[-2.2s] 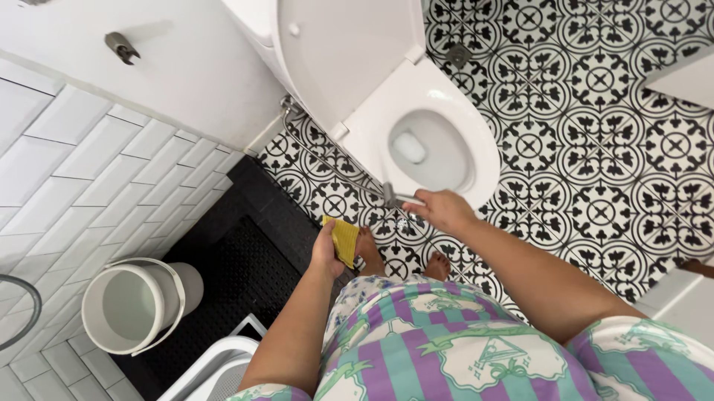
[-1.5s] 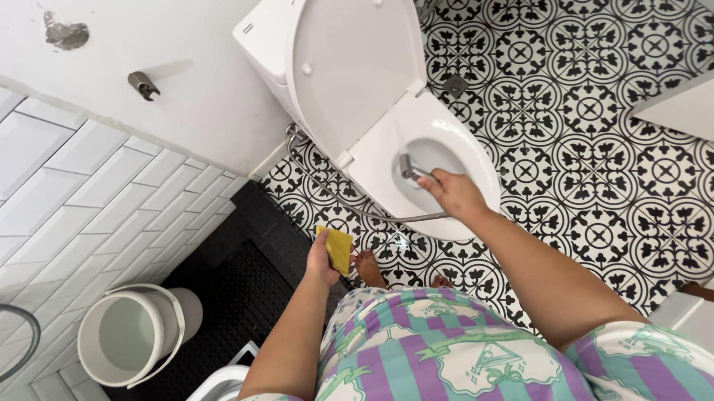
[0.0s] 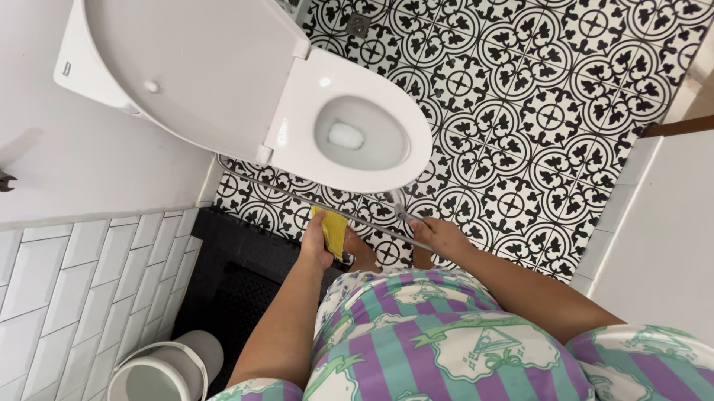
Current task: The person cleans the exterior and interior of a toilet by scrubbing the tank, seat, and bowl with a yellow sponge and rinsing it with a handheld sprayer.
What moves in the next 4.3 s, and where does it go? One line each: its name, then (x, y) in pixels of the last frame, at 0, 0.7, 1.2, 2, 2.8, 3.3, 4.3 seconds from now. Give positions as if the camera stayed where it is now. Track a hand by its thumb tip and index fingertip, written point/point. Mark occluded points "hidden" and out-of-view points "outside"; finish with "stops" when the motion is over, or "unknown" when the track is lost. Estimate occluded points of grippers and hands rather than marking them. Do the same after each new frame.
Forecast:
yellow sponge: (331, 231) (314, 233) (272, 227) (264, 202) (288, 177) (311, 130) (369, 134)
metal handheld sprayer: (406, 215) (354, 218) (270, 120) outside (339, 55) (333, 137) (389, 151)
left hand: (321, 213)/(334, 213) (302, 215)/(320, 214) (254, 212)/(279, 207) (248, 189)/(269, 185) (271, 168)/(289, 164) (302, 128)/(303, 121) (367, 120)/(369, 118)
right hand: (414, 222)/(425, 233) (363, 226)/(381, 224) (282, 134)/(304, 147) outside/(322, 41) (351, 53)/(362, 83) (347, 134)/(367, 153) (407, 159)/(417, 180)

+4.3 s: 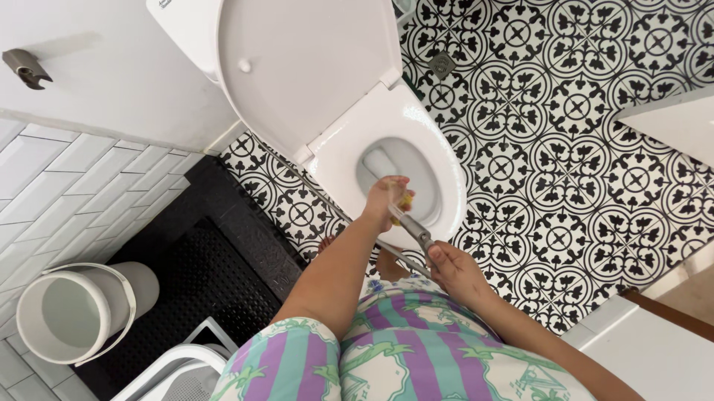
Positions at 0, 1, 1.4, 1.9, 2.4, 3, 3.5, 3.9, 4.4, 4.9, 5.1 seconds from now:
yellow sponge: (403, 203) (405, 165) (403, 161) (344, 135) (275, 105) (219, 4) outside stops
metal handheld sprayer: (418, 233) (424, 198) (431, 189) (418, 184) (385, 142) (346, 149) (360, 154) (387, 170) (455, 212) (455, 212) (447, 210)
left hand: (405, 186)/(406, 183) (394, 140)/(398, 143) (400, 130)/(400, 144) (387, 125)/(393, 143) (288, 111)/(267, 89) (217, 30)/(206, 9) (356, 161)/(363, 168) (384, 177)/(380, 190) (447, 222)/(432, 226) (450, 220)/(436, 230) (445, 219)/(431, 226)
right hand: (433, 249)/(431, 268) (439, 213)/(438, 231) (447, 203)/(447, 223) (435, 198)/(436, 217) (399, 155)/(397, 180) (353, 164)/(351, 187) (360, 182)/(358, 171) (401, 175)/(390, 177) (412, 157)/(415, 159) (425, 164)/(422, 164) (425, 165)/(423, 170)

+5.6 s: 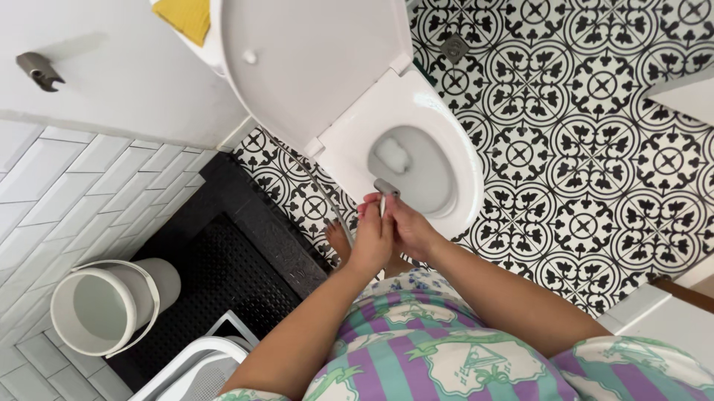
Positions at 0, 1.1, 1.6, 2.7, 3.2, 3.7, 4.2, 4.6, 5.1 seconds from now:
metal handheld sprayer: (386, 193) (393, 246) (460, 266) (532, 182) (553, 122) (566, 63) (549, 49) (544, 47) outside
left hand: (390, 212)/(385, 203) (343, 259)/(341, 251) (354, 262)/(350, 258) (426, 216)/(420, 215) (472, 138)/(472, 142) (475, 67)/(476, 72) (439, 91)/(443, 91) (446, 74)/(448, 74) (411, 41)/(413, 37)
right hand: (392, 191)/(367, 202) (372, 255)/(390, 260) (445, 272)/(452, 280) (511, 182)/(518, 207) (529, 126)/(537, 148) (543, 69)/(546, 77) (529, 58)/(542, 66) (524, 57)/(530, 67) outside

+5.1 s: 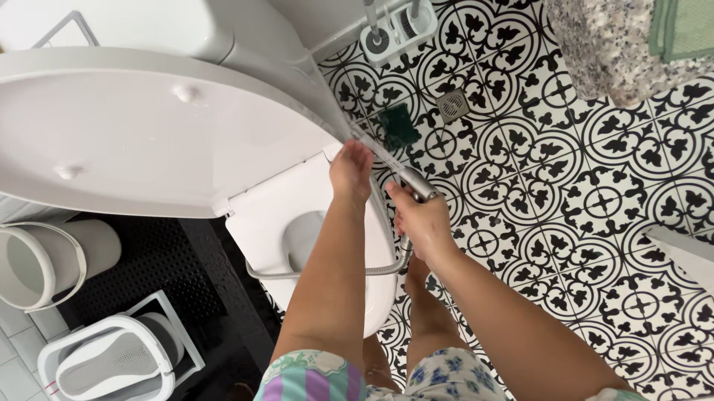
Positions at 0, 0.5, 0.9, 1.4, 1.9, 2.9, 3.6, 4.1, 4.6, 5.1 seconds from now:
metal handheld sprayer: (417, 185) (430, 228) (424, 197) (414, 187) (419, 199) (423, 270) (419, 298) (373, 344) (291, 367) (270, 334)
left hand: (345, 147)/(352, 140) (364, 201)/(359, 200) (360, 205)/(354, 202) (357, 207)/(349, 202) (361, 215)/(348, 204) (361, 253)/(348, 235) (363, 257)/(350, 237) (364, 266)/(364, 269) (301, 275)/(303, 280) (274, 302)/(274, 300)
right hand: (390, 185)/(402, 200) (408, 230)/(413, 243) (401, 197)/(400, 202) (391, 189)/(392, 201) (393, 200)/(394, 206) (407, 269)/(411, 279) (405, 300)/(410, 294) (352, 345)/(360, 359) (270, 367)/(281, 372) (249, 337)/(266, 340)

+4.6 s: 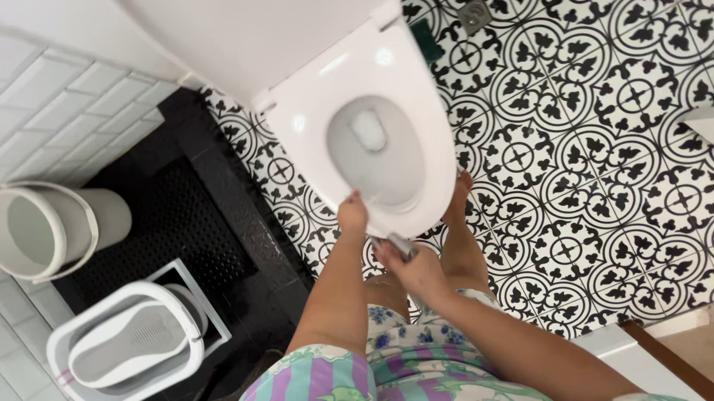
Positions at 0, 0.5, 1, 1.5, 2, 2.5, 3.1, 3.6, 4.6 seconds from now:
metal handheld sprayer: (402, 247) (371, 217) (464, 257) (460, 247) (481, 263) (453, 222) (308, 118) (249, 83) (272, 17)
white toilet seat: (368, 136) (368, 136) (368, 136) (368, 136) (360, 146) (360, 119) (296, 32) outside outside
left hand: (361, 194)/(362, 202) (338, 229)/(334, 230) (389, 237)/(392, 211) (405, 228)/(406, 203) (400, 243)/(399, 204) (370, 184)/(373, 137) (225, 10)/outside (209, 13)/(206, 38) outside
right hand: (382, 249)/(389, 260) (349, 224)/(365, 230) (440, 260)/(446, 268) (441, 245)/(449, 263) (454, 256)/(456, 270) (416, 234)/(433, 242) (266, 128)/(298, 150) (218, 101)/(248, 122) (221, 38)/(264, 61)

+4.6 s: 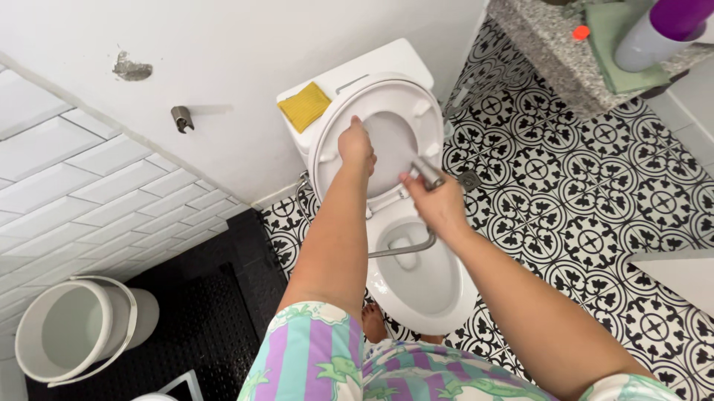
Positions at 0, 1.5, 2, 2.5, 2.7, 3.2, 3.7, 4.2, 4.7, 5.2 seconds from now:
metal handheld sprayer: (428, 174) (499, 205) (496, 220) (451, 246) (426, 251) (411, 257) (405, 254) (392, 213) (386, 220) (438, 165)
left hand: (361, 115)/(369, 132) (366, 246)/(360, 250) (361, 257)/(356, 260) (351, 267)/(351, 272) (340, 276)/(341, 280) (327, 286)/(329, 288) (327, 279)/(328, 282) (323, 272)/(322, 276) (324, 269)/(325, 273) (340, 246)/(345, 247)
right hand: (400, 179)/(413, 192) (478, 208)/(493, 225) (474, 223)/(483, 237) (430, 252)/(443, 262) (408, 261)/(426, 270) (395, 271)/(414, 275) (387, 268)/(409, 273) (368, 229)/(392, 235) (367, 237)/(388, 241) (406, 175)/(425, 182)

